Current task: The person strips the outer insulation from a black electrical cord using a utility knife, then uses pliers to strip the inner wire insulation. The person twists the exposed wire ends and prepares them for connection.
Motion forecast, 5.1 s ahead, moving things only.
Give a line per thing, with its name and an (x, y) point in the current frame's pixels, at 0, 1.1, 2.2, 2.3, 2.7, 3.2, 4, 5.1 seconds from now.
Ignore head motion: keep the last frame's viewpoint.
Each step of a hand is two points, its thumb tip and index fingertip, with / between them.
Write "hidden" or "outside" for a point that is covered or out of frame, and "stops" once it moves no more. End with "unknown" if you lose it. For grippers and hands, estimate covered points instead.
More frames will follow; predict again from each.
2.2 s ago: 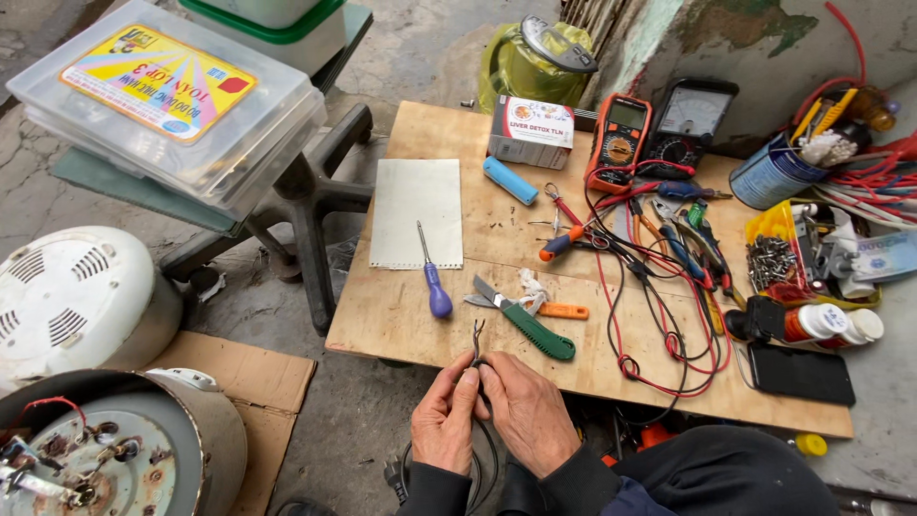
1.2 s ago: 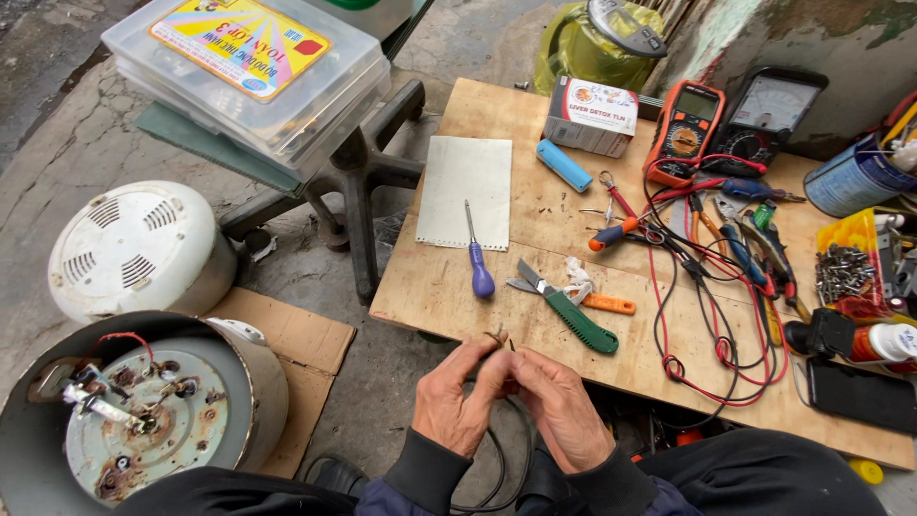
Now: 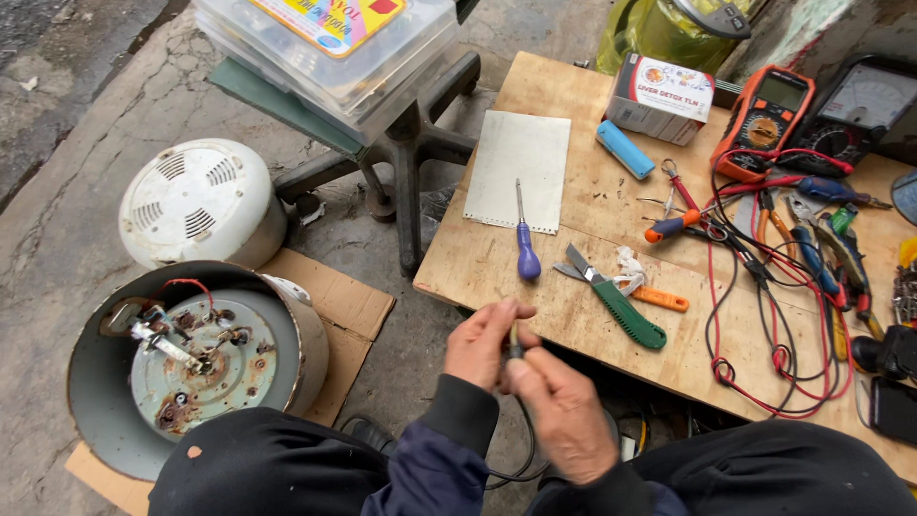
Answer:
black electrical cord: (516, 358) (526, 386) (528, 389) (526, 388) (518, 376) (521, 382) (528, 394) (528, 395)
green utility knife: (619, 302) (606, 314) (536, 335) (535, 334) (526, 325) (529, 331) (535, 337) (551, 367)
left hand: (511, 303)/(530, 312) (528, 325)/(531, 334) (513, 330)/(525, 343) (514, 331)/(524, 347) (515, 335)/(523, 346) (514, 332)/(526, 349) (497, 339)/(509, 347) (522, 341)/(528, 346)
right hand: (514, 367)/(507, 391) (603, 332)/(605, 304) (543, 358)/(540, 323) (537, 363)/(541, 321) (538, 361)/(534, 319) (537, 368)/(540, 326) (541, 359)/(537, 322) (546, 376)/(547, 334)

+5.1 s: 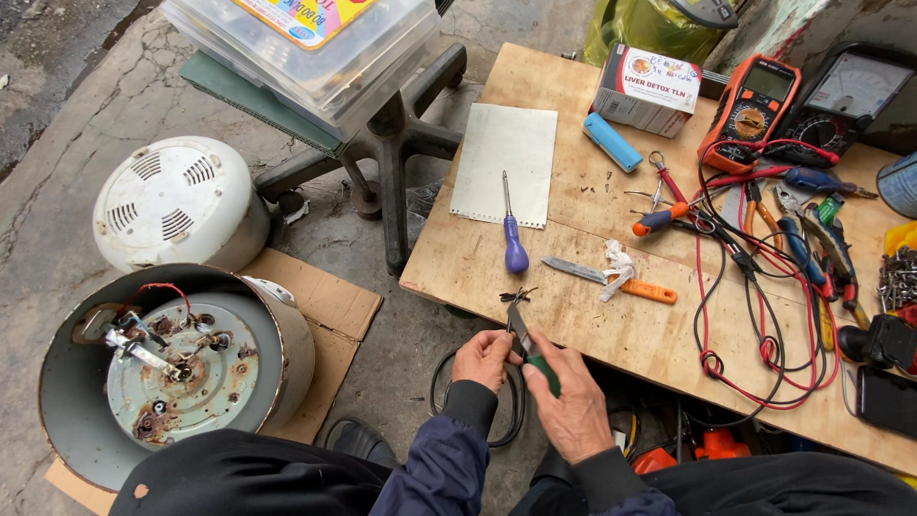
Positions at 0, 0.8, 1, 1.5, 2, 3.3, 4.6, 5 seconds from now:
green utility knife: (536, 361) (525, 308) (520, 354) (522, 357) (517, 352) (513, 339) (513, 340) (546, 380)
right hand: (531, 371)/(531, 328) (533, 319)/(526, 306) (515, 362)/(525, 325) (517, 363)/(521, 329) (520, 364)/(518, 331) (517, 358)/(517, 325) (519, 346)/(508, 318) (527, 341)/(509, 317)

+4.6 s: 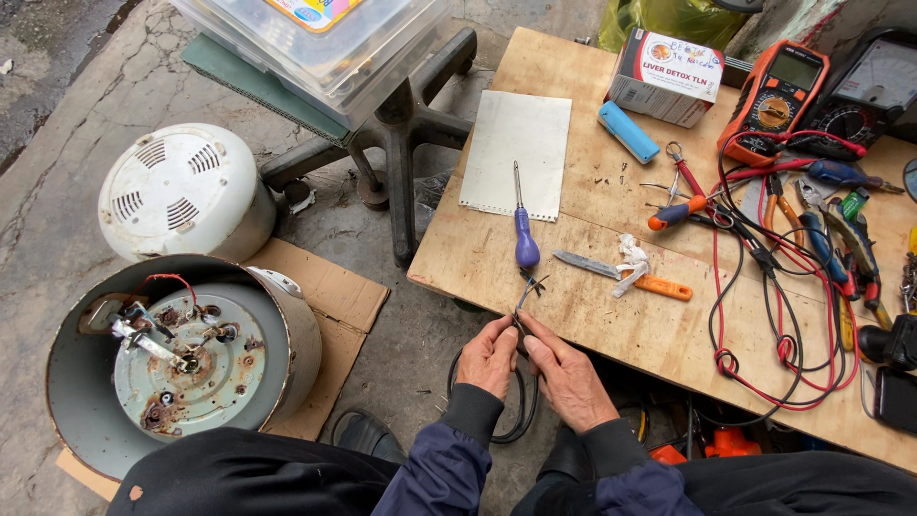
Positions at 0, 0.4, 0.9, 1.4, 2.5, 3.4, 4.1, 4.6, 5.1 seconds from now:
black electrical cord: (521, 387) (522, 387) (524, 389) (532, 389) (533, 389) (530, 393) (534, 394) (536, 391) (520, 356)
green utility knife: (523, 337) (556, 379) (529, 335) (531, 332) (562, 375) (534, 339) (548, 360) (561, 377) (579, 363)
left hand: (512, 331)/(517, 319) (510, 328)/(521, 318) (517, 331)/(528, 318) (522, 337)/(527, 315) (526, 340)/(533, 322) (521, 337)/(524, 320) (524, 336)/(532, 317) (529, 340)/(535, 321) (516, 327)/(538, 319)
right hand: (529, 343)/(517, 315) (538, 339)/(519, 313) (532, 346)/(526, 313) (535, 342)/(526, 316) (547, 332)/(537, 320) (538, 349)/(532, 315) (540, 346)/(533, 317) (545, 337)/(537, 318) (584, 319)/(572, 327)

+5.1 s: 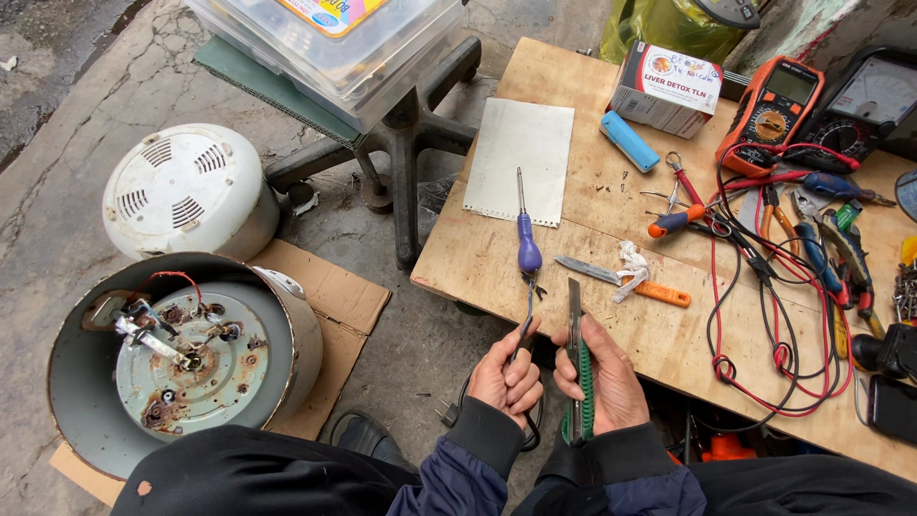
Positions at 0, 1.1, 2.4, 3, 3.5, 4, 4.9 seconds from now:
black electrical cord: (520, 358) (533, 384) (521, 392) (518, 390) (520, 389) (524, 378) (517, 373)
green utility knife: (579, 365) (615, 309) (615, 309) (615, 309) (615, 309) (615, 309) (598, 295)
thin black insulation sleeve: hidden (537, 324) (574, 304) stops
left hand: (517, 330)/(539, 322) (532, 339)/(529, 322) (492, 324)/(501, 325) (498, 327)/(504, 323) (524, 329)/(514, 329) (513, 328)/(511, 330) (497, 312)/(496, 317)
right hand: (585, 322)/(573, 330) (548, 318)/(543, 324) (508, 321)/(495, 328) (526, 318)/(514, 329) (532, 310)/(522, 326) (533, 315)/(523, 326) (601, 316)/(617, 302)

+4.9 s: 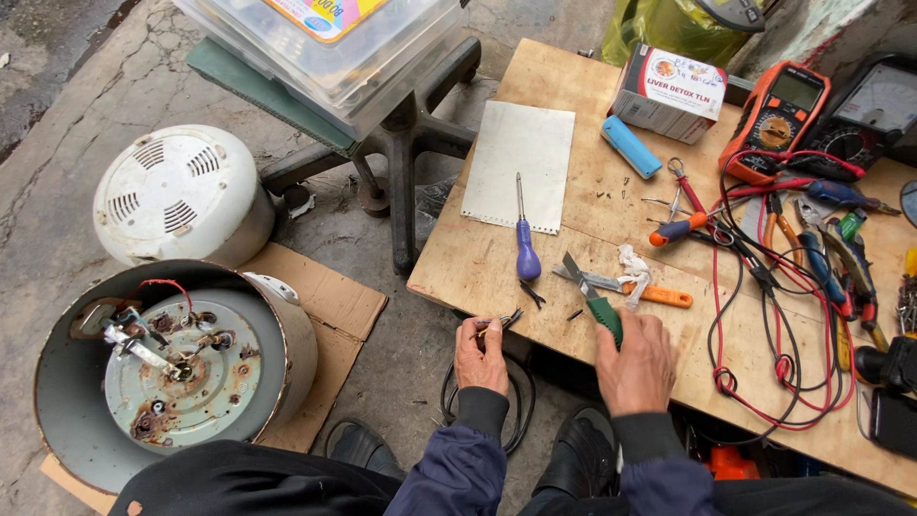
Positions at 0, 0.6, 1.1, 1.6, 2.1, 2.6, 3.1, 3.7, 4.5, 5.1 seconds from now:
green utility knife: (599, 307) (539, 357) (540, 361) (529, 354) (519, 340) (515, 335) (653, 320) stops
forked black insulation scrap: (533, 294) (533, 294) (533, 294) (533, 294) (533, 294) (533, 294) (533, 294) (533, 294) (552, 298) (550, 306)
left hand: (496, 322)/(495, 327) (492, 324)/(493, 328) (491, 324)/(493, 328) (492, 325)/(494, 328) (494, 320)/(495, 324) (483, 316)/(484, 328) (488, 335)/(470, 325) (488, 341)/(480, 332) (494, 337)/(491, 331) (518, 317)/(512, 313)
right hand: (601, 328)/(618, 312) (536, 371)/(539, 339) (539, 375)/(540, 343) (534, 383)/(537, 341) (517, 382)/(527, 335) (518, 378)/(524, 330) (582, 322)/(575, 305) (557, 306)/(563, 310) (558, 308)/(560, 295) (556, 315)/(567, 313)

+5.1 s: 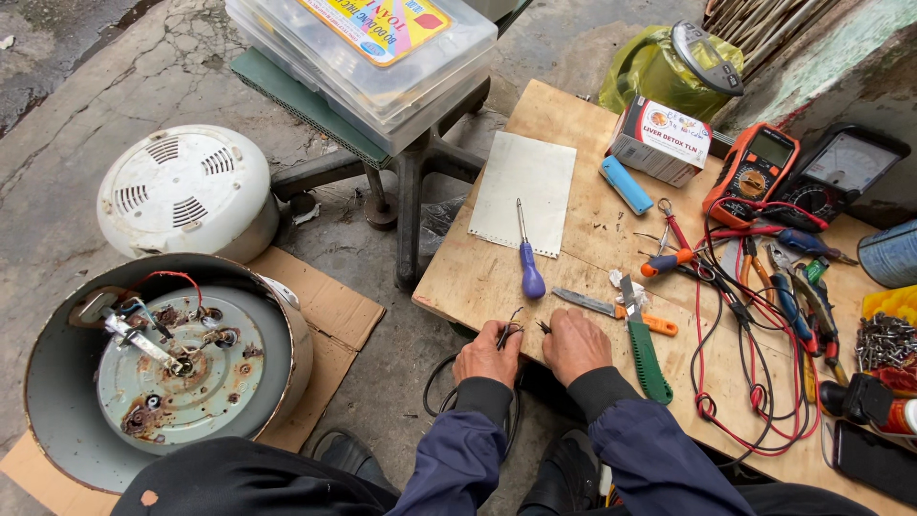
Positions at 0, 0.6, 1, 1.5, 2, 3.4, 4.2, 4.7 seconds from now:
black electrical cord: (513, 394) (513, 392) (515, 396) (500, 393) (490, 359) (515, 404) (508, 406) (506, 402)
forked black insulation scrap: (546, 327) (549, 328) (532, 336) (519, 328) hidden hidden hidden hidden
left hand: (514, 335)/(508, 331) (511, 345)/(503, 342) (524, 342)/(519, 337) (473, 336)/(469, 322) (462, 330)/(476, 328) (513, 364)/(511, 356) (498, 355)/(497, 350) (483, 344)/(485, 346)
right hand: (549, 336)/(560, 335) (548, 339)/(551, 329) (533, 344)/(536, 336) (525, 328)/(520, 322) (505, 109)/(514, 123) (551, 347)/(539, 336) (532, 367)/(522, 376) (562, 354)/(541, 366)

